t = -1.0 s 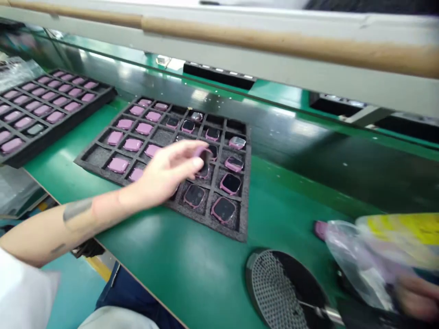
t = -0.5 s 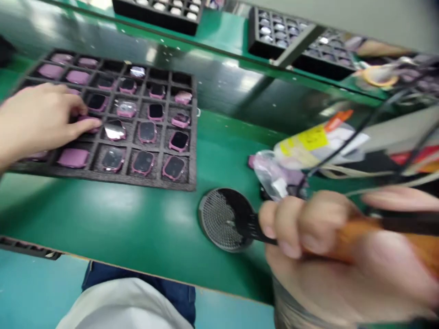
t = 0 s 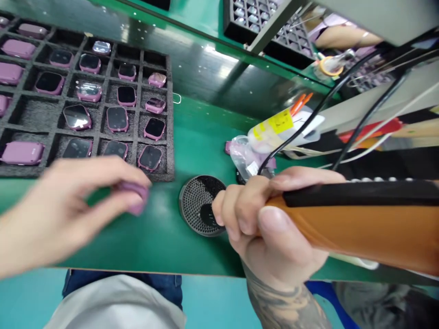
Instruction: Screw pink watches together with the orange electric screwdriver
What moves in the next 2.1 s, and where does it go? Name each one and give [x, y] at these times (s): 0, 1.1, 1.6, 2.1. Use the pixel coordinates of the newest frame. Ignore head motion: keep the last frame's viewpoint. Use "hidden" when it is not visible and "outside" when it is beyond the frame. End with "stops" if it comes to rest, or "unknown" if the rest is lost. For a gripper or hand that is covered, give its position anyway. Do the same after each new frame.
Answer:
orange electric screwdriver: [343, 218] hidden hidden [291, 227]

